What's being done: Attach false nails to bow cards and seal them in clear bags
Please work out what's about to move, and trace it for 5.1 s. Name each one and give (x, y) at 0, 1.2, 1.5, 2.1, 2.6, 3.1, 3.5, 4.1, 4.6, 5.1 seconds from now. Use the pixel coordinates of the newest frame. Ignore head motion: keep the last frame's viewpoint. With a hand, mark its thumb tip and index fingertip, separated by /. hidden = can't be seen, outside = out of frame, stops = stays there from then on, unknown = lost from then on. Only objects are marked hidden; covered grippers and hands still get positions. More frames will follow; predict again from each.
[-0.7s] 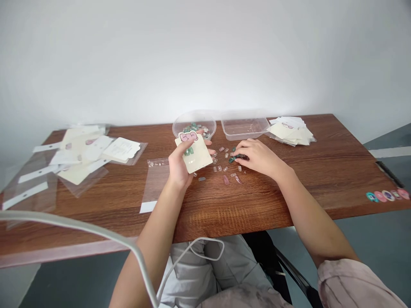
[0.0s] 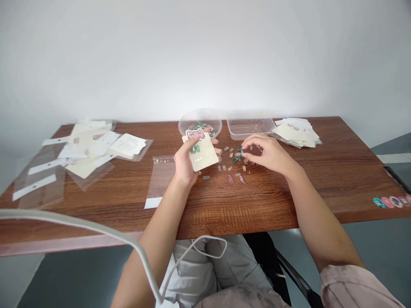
cream card with pink bow: (200, 150) (221, 163) (221, 164) (222, 164) (208, 153) (209, 154) (209, 154) (209, 153) (209, 155) (219, 161)
green false nail: (242, 151) (224, 160) (223, 160) hidden hidden (208, 151) (209, 151) (209, 151) (210, 152) (221, 159)
green false nail: hidden hidden hidden hidden hidden (238, 157) (240, 157) (240, 157) (245, 142) (228, 160)
left hand: (200, 135)/(211, 132) (217, 140)/(231, 142) (217, 140)/(232, 141) (229, 162)/(231, 155) (214, 149)/(219, 133) (213, 145)/(220, 132) (211, 144)/(220, 133) (211, 144)/(221, 134) (212, 144)/(222, 135) (224, 147)/(236, 142)
right hand: (244, 155)/(243, 153) (226, 164)/(224, 161) (226, 164)/(224, 161) (226, 164)/(225, 162) (243, 153)/(242, 154) (241, 161)/(238, 160) (241, 161)/(241, 158) (241, 161)/(240, 159) (247, 145)/(246, 143) (231, 162)/(228, 162)

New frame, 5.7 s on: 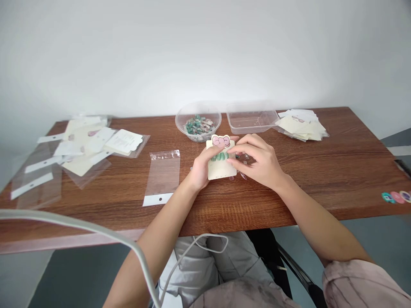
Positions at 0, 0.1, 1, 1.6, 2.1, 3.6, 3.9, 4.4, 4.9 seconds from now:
cream card with pink bow: (221, 158) (221, 158) (220, 158) (214, 152) (212, 153) (211, 152) (211, 151) stops
green false nail: (223, 157) (223, 157) hidden hidden hidden (212, 149) (212, 149) stops
green false nail: (227, 156) (227, 156) hidden hidden (216, 151) (216, 148) (216, 149) (214, 147) (213, 147)
left hand: (227, 145)/(240, 138) (226, 144)/(238, 141) (230, 157)/(235, 138) (225, 150)/(226, 131) (221, 148)/(226, 131) (215, 142)/(224, 131) (215, 141)/(224, 131) (215, 140)/(222, 130) (212, 140)/(221, 130)
right hand: (230, 157)/(227, 157) (230, 157)/(227, 157) (232, 157)/(232, 153) (246, 149)/(243, 148) (245, 149)/(244, 149) (244, 148)/(242, 146) (245, 150)/(242, 148) (239, 153)/(237, 152) (234, 153)/(230, 150)

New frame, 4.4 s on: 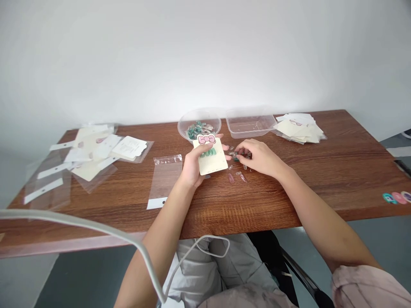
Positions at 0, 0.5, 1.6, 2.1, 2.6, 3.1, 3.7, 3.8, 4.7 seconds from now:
cream card with pink bow: (210, 155) (209, 154) (205, 152) (205, 152) (208, 154) (214, 157) (218, 160) stops
green false nail: (211, 152) (210, 152) (205, 150) (205, 149) (208, 151) (214, 155) (219, 159) stops
green false nail: (215, 151) (214, 151) (209, 149) (209, 148) (212, 151) (218, 155) (222, 159) stops
small green false nail: (236, 156) (232, 153) (218, 180) (218, 179) (227, 164) (229, 155) (226, 159) stops
left hand: (215, 145)/(222, 135) (213, 144)/(221, 135) (206, 140)/(216, 133) (205, 140)/(216, 132) (207, 139)/(221, 132) (214, 144)/(228, 137) (220, 147)/(234, 142) (220, 147)/(235, 143) (220, 148)/(234, 139)
right hand: (239, 157)/(237, 156) (234, 157)/(230, 154) (220, 180)/(217, 179) (220, 180)/(215, 179) (227, 164)/(225, 167) (232, 158)/(226, 153) (229, 161)/(222, 157) stops

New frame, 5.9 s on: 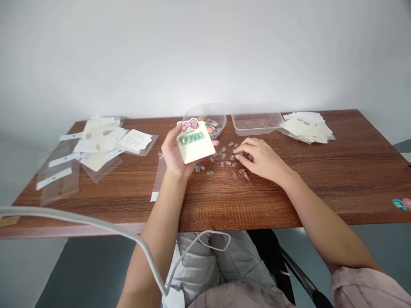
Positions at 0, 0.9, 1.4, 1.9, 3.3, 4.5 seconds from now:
left hand: (183, 122)/(200, 122) (186, 124)/(206, 121) (188, 125)/(209, 120) stops
right hand: (238, 156)/(235, 157) (226, 159)/(225, 151) (225, 156)/(224, 156) (224, 157)/(223, 156) (220, 181)/(217, 178) (221, 185)/(212, 180)

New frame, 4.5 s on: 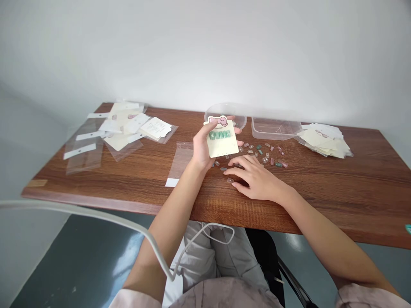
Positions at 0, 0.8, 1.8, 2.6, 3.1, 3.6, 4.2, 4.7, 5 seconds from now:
cream card with pink bow: (222, 138) (221, 138) (222, 137) (225, 141) (233, 145) (241, 152) (244, 156) stops
green false nail: (222, 134) (221, 134) (222, 135) (225, 137) (234, 144) (242, 151) (246, 155) stops
green false nail: (225, 134) (225, 134) (226, 134) (229, 137) (237, 144) (245, 152) (249, 156) stops
small green false nail: (229, 133) (228, 133) (230, 134) (233, 137) (241, 144) (248, 152) (252, 156) stops
beige false nail: (230, 181) (230, 181) (229, 180) (230, 179) (235, 175) (240, 166) (238, 164) stops
left hand: (219, 120)/(236, 117) (219, 119)/(236, 117) (220, 120)/(236, 118) (223, 122)/(240, 121) (233, 126)/(249, 128) (234, 124)/(258, 134) (239, 128)/(261, 136) (239, 128)/(260, 136) (236, 128)/(259, 133)
right hand: (234, 181)/(224, 175) (231, 182)/(223, 179) (231, 182)/(231, 180) (232, 180)/(231, 179) (237, 176)/(236, 174) (241, 168)/(240, 168) (239, 167)/(238, 167) stops

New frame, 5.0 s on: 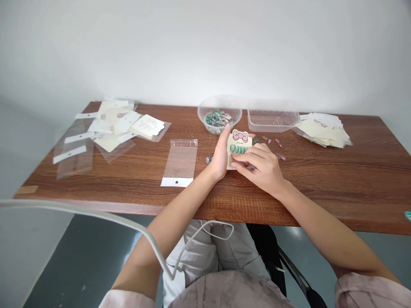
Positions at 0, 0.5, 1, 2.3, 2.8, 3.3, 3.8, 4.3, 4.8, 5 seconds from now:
cream card with pink bow: (240, 151) (240, 150) (228, 139) (216, 133) (216, 134) (217, 134) (218, 135) (218, 134) (232, 145) (235, 147)
green false nail: (240, 150) (241, 149) (228, 137) (216, 131) (216, 130) (217, 131) (218, 132) (218, 131) (234, 143) (236, 145)
green false nail: (243, 150) (245, 149) (232, 137) (220, 130) (220, 129) (221, 130) (222, 132) (222, 131) (237, 143) (240, 145)
small green false nail: (247, 150) (247, 149) (236, 137) (224, 128) (224, 128) (224, 129) (226, 131) (226, 130) (241, 143) (243, 145)
beige false nail: (231, 159) (233, 160) (220, 149) (210, 143) (210, 143) (211, 144) (213, 144) (212, 144) (225, 153) (228, 155)
pale pink false nail: hidden hidden hidden (233, 158) (233, 158) (233, 158) (233, 158) (242, 148) (237, 158) (235, 157)
left hand: (230, 122)/(255, 126) (233, 122)/(258, 127) (211, 111)/(243, 117) (196, 107)/(230, 109) (196, 108)/(229, 108) (197, 108)/(230, 109) (198, 108)/(231, 111) (199, 107)/(231, 110) (224, 117)/(250, 122) (226, 119)/(251, 121)
right hand: (233, 161)/(232, 162) (234, 163)/(233, 160) (256, 146)/(253, 146) (246, 151)/(247, 154) (238, 158)/(236, 155) (233, 161)/(231, 158) (233, 160)/(231, 159) (243, 150)/(240, 150) (239, 159)/(235, 158) (238, 159)/(235, 158)

